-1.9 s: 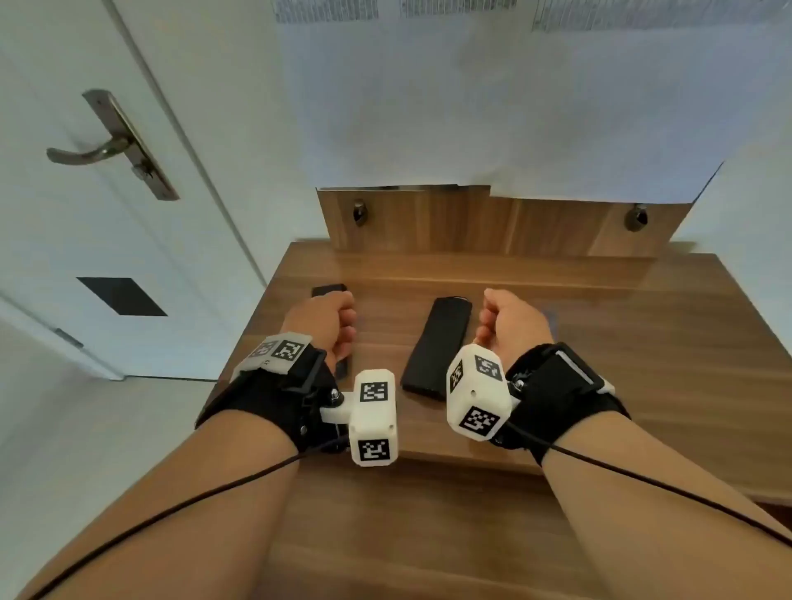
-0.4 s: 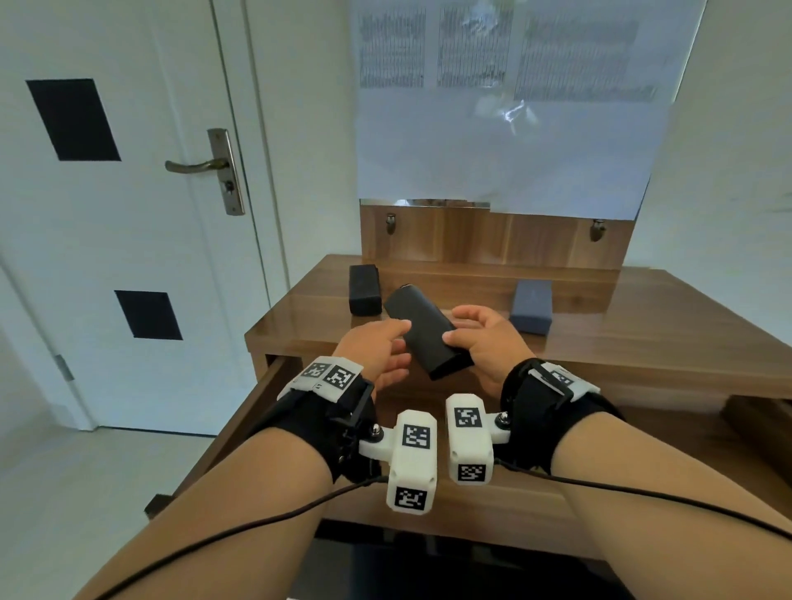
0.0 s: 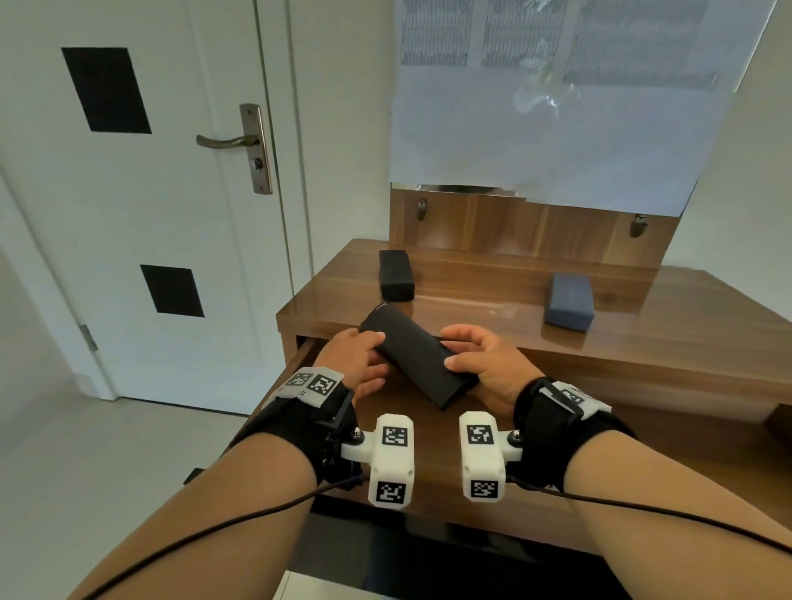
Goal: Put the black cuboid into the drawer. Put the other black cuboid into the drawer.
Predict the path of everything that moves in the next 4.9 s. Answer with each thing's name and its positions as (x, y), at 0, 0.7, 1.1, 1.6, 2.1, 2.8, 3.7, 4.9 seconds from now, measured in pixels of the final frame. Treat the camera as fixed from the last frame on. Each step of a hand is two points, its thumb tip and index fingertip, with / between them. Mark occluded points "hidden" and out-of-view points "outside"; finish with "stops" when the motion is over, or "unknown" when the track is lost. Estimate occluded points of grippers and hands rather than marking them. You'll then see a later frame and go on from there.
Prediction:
flat black cuboid case: (417, 355) (364, 385) (369, 380) (369, 374) stops
narrow black cuboid box: (396, 275) (396, 275) (396, 275) (396, 275) (396, 275) (396, 275) (392, 280) (378, 389)
left hand: (383, 334)/(370, 331) (350, 365)/(332, 363) unknown
right hand: (444, 366)/(439, 336) (391, 410)/(388, 390) (396, 388)/(404, 365) (404, 387)/(427, 362) (389, 372)/(393, 367) (378, 298)/(388, 267) (399, 300)/(391, 275) (404, 403)/(406, 394)

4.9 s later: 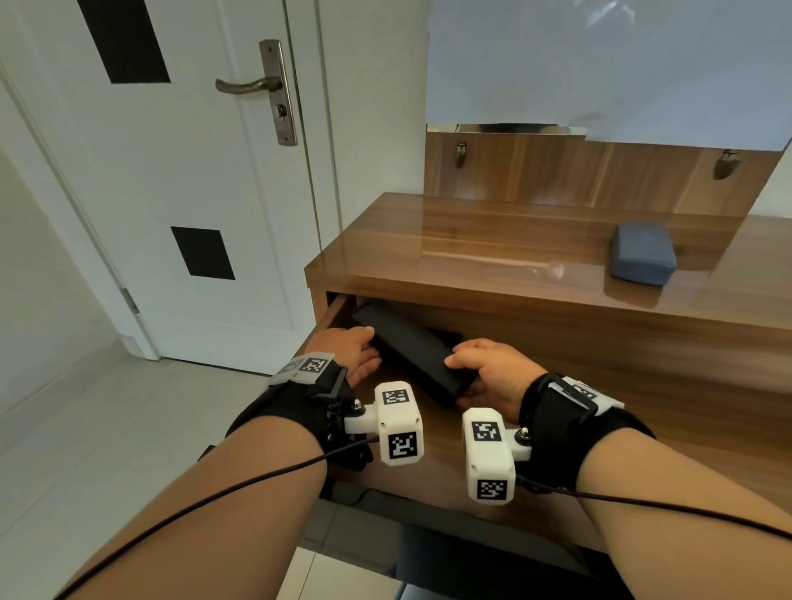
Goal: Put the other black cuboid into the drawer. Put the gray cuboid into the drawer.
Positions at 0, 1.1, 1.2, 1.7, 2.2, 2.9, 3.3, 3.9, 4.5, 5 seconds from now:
narrow black cuboid box: (415, 350) (426, 363) (425, 360) (414, 376) (437, 392) stops
gray cuboid case: (642, 252) (642, 252) (642, 252) (642, 252) (642, 252) (642, 252) (642, 252) (645, 233) (619, 231) (514, 266)
left hand: (372, 332)/(368, 335) (392, 346)/(402, 329) (384, 339)/(382, 326) (386, 350)/(389, 353) (388, 351)/(390, 355) (425, 287)/(436, 296) (520, 256)/(535, 262) (525, 261)/(538, 265) (528, 255)/(543, 260) (443, 288)/(455, 299)
right hand: (446, 364)/(448, 355) (466, 341)/(471, 355) (464, 340)/(469, 355) (439, 360)/(449, 372) (451, 368)/(460, 378) (502, 283)/(505, 281) (619, 236)/(630, 230) (598, 247)/(621, 241) (593, 252)/(632, 218) (519, 311)/(529, 250)

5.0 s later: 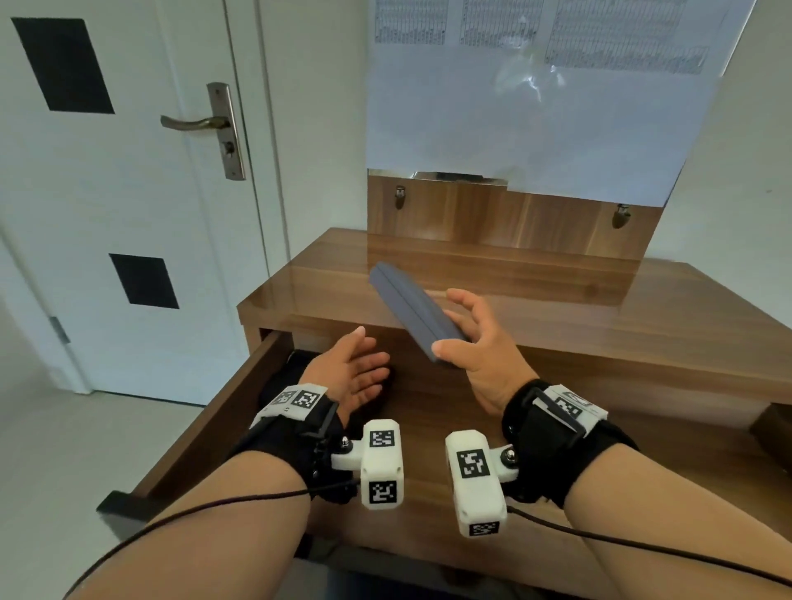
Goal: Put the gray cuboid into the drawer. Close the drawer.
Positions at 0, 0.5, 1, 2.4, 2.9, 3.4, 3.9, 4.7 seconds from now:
gray cuboid case: (417, 312) (334, 363) (336, 378) (304, 452) (285, 466) stops
left hand: (365, 327)/(381, 336) (319, 340)/(315, 345) (310, 359)/(300, 362) (326, 382)/(328, 388) (329, 378)/(329, 382) (326, 370)/(327, 373) (297, 340)/(312, 343) (280, 334)/(289, 333)
right hand: (427, 351)/(440, 295) (352, 410)/(354, 340) (372, 405)/(397, 353) (351, 439)/(368, 444) (356, 446)/(367, 447) (372, 435)/(377, 424) (360, 466)/(335, 461) (347, 449)/(337, 435)

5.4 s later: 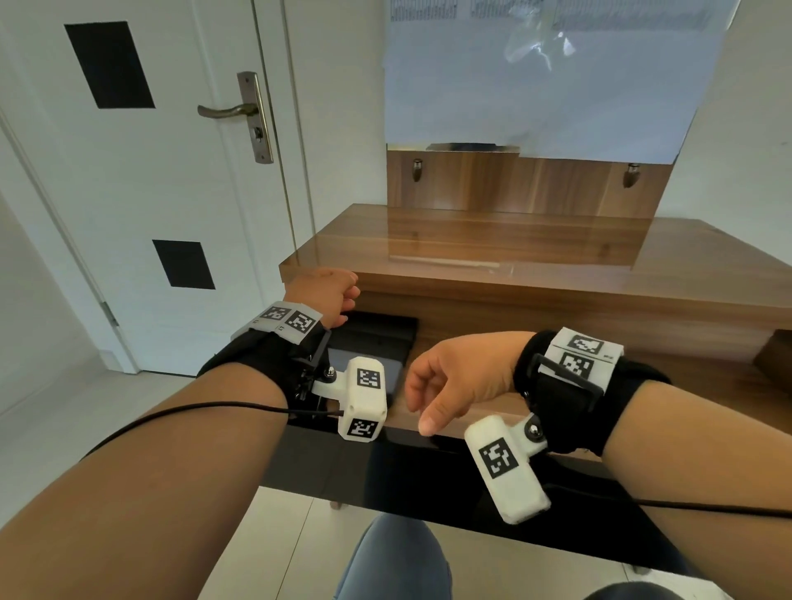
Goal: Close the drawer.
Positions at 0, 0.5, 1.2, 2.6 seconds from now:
wooden drawer with black front: (544, 452) (523, 437) (530, 377) (535, 328)
left hand: (352, 274)/(356, 277) (365, 279)/(369, 282) (375, 278)/(384, 280) (389, 261)/(395, 254)
right hand: (412, 432)/(408, 413) (419, 450)/(411, 415) (434, 352)/(433, 315) (448, 294)/(443, 273)

